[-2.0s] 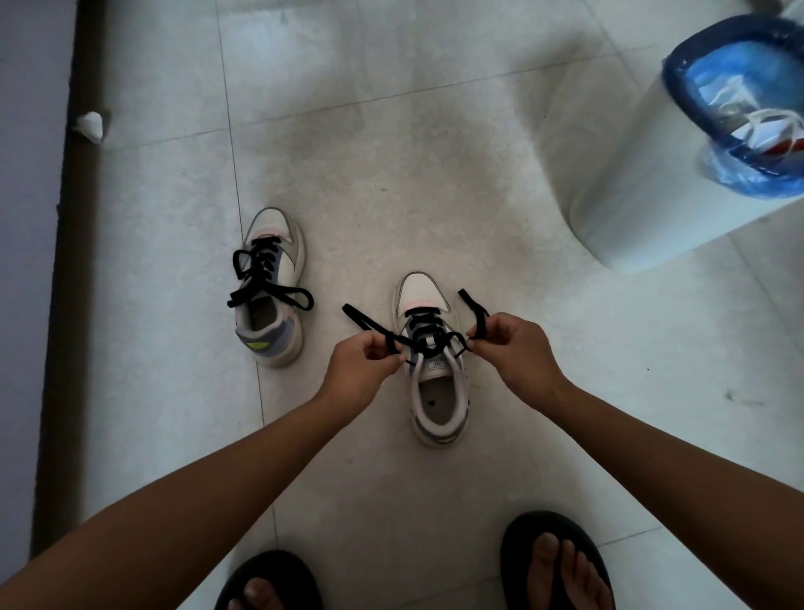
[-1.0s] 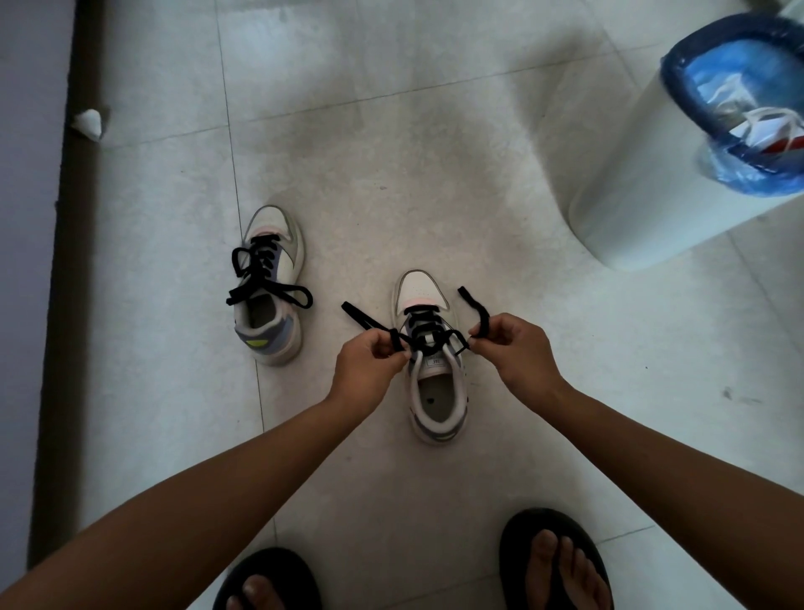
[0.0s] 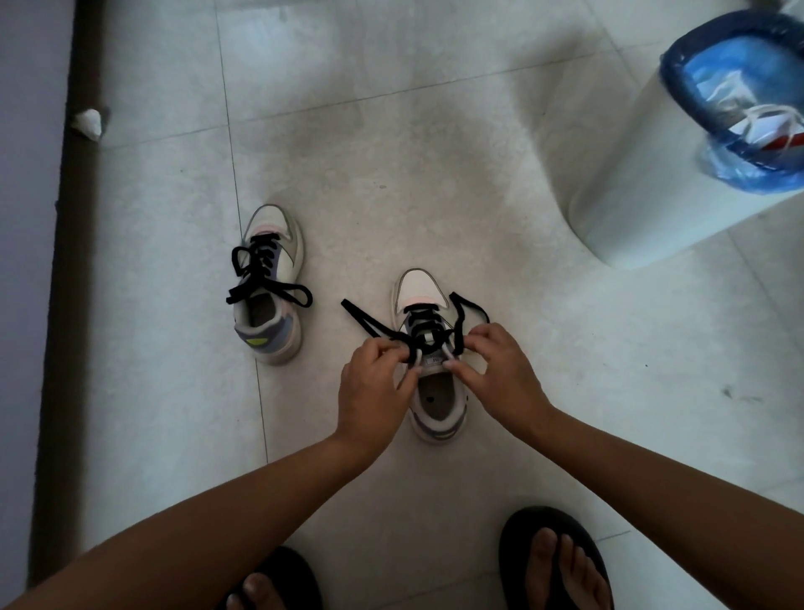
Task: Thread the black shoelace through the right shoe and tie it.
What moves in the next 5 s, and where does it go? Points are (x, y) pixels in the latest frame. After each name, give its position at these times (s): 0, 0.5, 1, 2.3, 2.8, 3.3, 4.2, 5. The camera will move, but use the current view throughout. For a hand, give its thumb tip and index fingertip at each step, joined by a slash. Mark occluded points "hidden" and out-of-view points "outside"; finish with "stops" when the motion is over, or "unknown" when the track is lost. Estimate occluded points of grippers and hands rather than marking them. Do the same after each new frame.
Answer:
white sneaker: (430, 353) (427, 353) (427, 354) (432, 347) (421, 335) (414, 327) (419, 335) (421, 333)
black shoelace: (427, 332) (426, 332) (424, 333) (437, 333) (412, 321) (411, 315) (419, 321) (422, 343)
left hand: (415, 367)/(408, 353) (418, 369)/(410, 355) (417, 362)/(403, 356) (430, 384)/(394, 357) (430, 370)/(398, 356) (427, 362)/(422, 334) (405, 353)/(385, 336) (439, 368)/(402, 347)
right hand: (449, 362)/(455, 334) (459, 379)/(449, 362) (448, 374)/(441, 364) (435, 364)/(437, 375) (398, 422)/(395, 430) (376, 489)/(388, 490) (421, 353)/(413, 378) (451, 355)/(464, 375)

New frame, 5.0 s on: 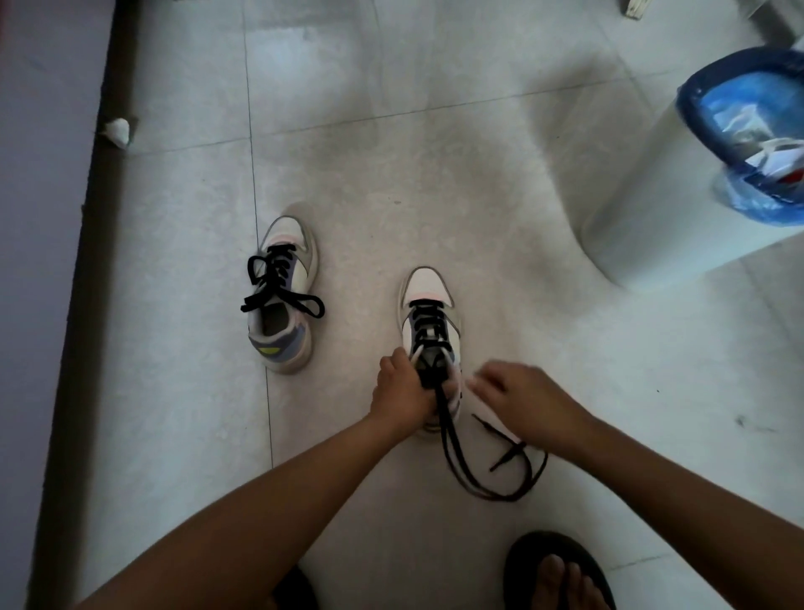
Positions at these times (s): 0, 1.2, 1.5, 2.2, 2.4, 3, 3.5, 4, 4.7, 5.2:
white sneaker: (431, 348) (431, 350) (432, 350) (435, 349) (438, 351) (437, 350) (443, 353) (444, 351) (441, 347) (446, 342)
black shoelace: (432, 358) (436, 350) (438, 347) (437, 342) (441, 344) (439, 344) (445, 348) (445, 344) stops
left hand: (448, 385)/(411, 362) (427, 341)/(433, 330) (431, 343)/(434, 330) (441, 362)/(429, 361) (434, 364)/(429, 370) (436, 366)/(434, 372) (442, 368)/(441, 359) (444, 369)/(439, 370) (438, 360)/(431, 369) (442, 378)/(440, 386)
right hand: (462, 373)/(475, 393) (448, 337)/(447, 343) (447, 335)/(440, 344) (452, 341)/(443, 345) (453, 344)/(441, 348) (451, 347)/(441, 350) (460, 348)/(455, 351) (456, 351)/(448, 349) (448, 364)/(456, 348) (466, 363)/(481, 376)

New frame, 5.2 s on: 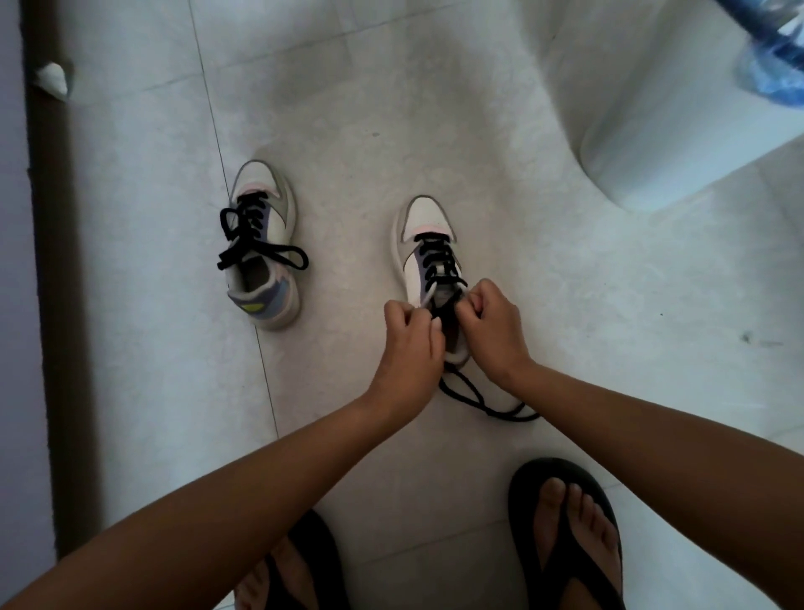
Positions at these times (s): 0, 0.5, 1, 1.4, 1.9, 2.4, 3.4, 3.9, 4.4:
white sneaker: (437, 282) (416, 300) (428, 311) (435, 318) (437, 320) (438, 324) (438, 328) stops
black shoelace: (441, 282) (425, 320) (429, 311) (437, 322) (440, 316) (438, 312) (442, 319) (442, 324) (446, 327)
left hand: (434, 320)/(434, 328) (463, 376)/(449, 367) (428, 328)/(404, 274) (428, 342)/(414, 291) (418, 272)/(420, 266) (423, 282)/(415, 276) (429, 299)/(428, 292) (434, 310)/(428, 300) (424, 298)/(426, 283)
right hand: (460, 302)/(476, 314) (415, 325)/(417, 341) (425, 325)/(434, 352) (465, 310)/(478, 338) (439, 274)/(440, 272) (443, 283)/(445, 279) (453, 304)/(449, 297) (447, 311)/(438, 304) (451, 307)/(442, 306)

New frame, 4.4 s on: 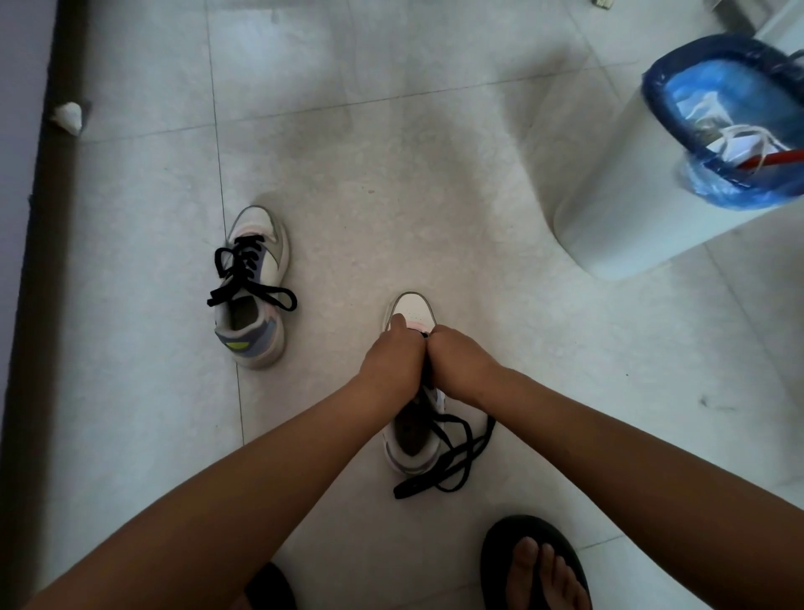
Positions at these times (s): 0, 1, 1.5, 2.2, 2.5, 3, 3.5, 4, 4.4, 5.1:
white sneaker: (417, 381) (415, 381) (414, 376) (412, 372) (415, 372) (404, 368) (405, 373) (401, 367) stops
black shoelace: (426, 375) (415, 372) (414, 368) (413, 358) (420, 367) (413, 360) (412, 360) (407, 355) (415, 365) (410, 378)
left hand: (407, 346)/(409, 332) (403, 357)/(398, 359) (392, 357)/(391, 363) (407, 354)/(402, 348) (414, 356)/(413, 340) (379, 355)/(384, 360) (368, 342)/(366, 352) (392, 342)/(381, 354) (411, 388)/(404, 323) (420, 401)/(424, 337)
right hand: (432, 356)/(423, 355) (421, 360)/(429, 358) (433, 352)/(435, 358) (418, 363)/(420, 355) (420, 359)/(417, 354) (435, 365)/(436, 372) (425, 358)/(428, 368) (413, 352)/(418, 362) (419, 388)/(438, 366) (413, 401)/(419, 426)

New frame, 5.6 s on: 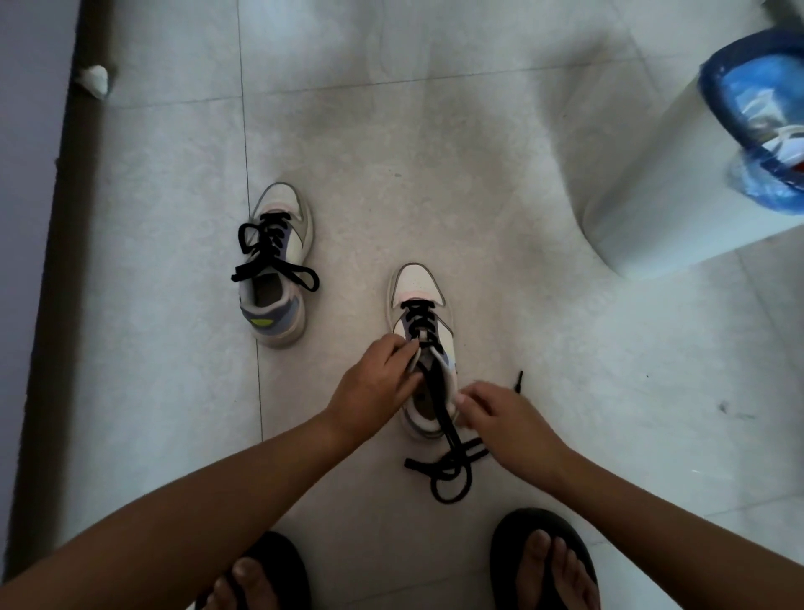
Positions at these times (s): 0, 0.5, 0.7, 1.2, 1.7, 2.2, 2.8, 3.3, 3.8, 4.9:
white sneaker: (423, 350) (423, 350) (425, 349) (424, 350) (423, 348) (423, 349) (424, 351) (423, 352) (421, 352) (420, 371)
black shoelace: (432, 371) (428, 352) (432, 353) (429, 349) (424, 349) (427, 349) (432, 349) (432, 347) (423, 348) (429, 361)
left hand: (415, 373)/(413, 343) (416, 337)/(419, 333) (424, 336)/(423, 334) (426, 365)/(412, 332) (398, 367)/(396, 341) (428, 349)/(428, 335) (425, 348)/(422, 332) (421, 336)/(420, 342) (414, 345)/(410, 352) (425, 354)/(415, 371)
right hand: (453, 386)/(451, 403) (433, 338)/(436, 338) (438, 334)/(438, 344) (426, 354)/(435, 341) (443, 365)/(434, 344) (433, 341)/(425, 336) (441, 342)/(444, 340) (439, 350)/(441, 345) (422, 345)/(416, 337) (436, 364)/(440, 362)

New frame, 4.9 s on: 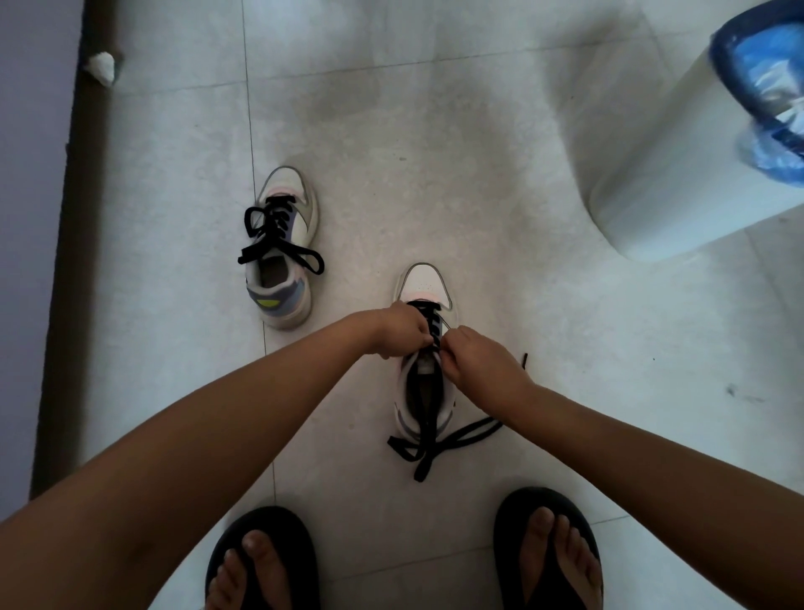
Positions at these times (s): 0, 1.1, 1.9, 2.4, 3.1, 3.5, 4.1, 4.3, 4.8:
black shoelace: (433, 342) (427, 345) (416, 346) (418, 345) (414, 346) (412, 322) (429, 313) (423, 298) (433, 320)
left hand: (429, 335)/(419, 352) (439, 381)/(433, 382) (420, 386)/(415, 392) (432, 396)/(406, 385) (392, 358)/(393, 351) (388, 307)/(378, 340) (417, 276)/(425, 261) (437, 339)/(451, 306) (410, 369)/(398, 385)
right hand: (440, 345)/(445, 344) (445, 363)/(457, 365) (428, 342)/(433, 345) (441, 361)/(438, 351) (431, 342)/(428, 348) (440, 309)/(429, 320) (430, 303)/(413, 346) (431, 312)/(427, 345) (428, 355)/(422, 345)

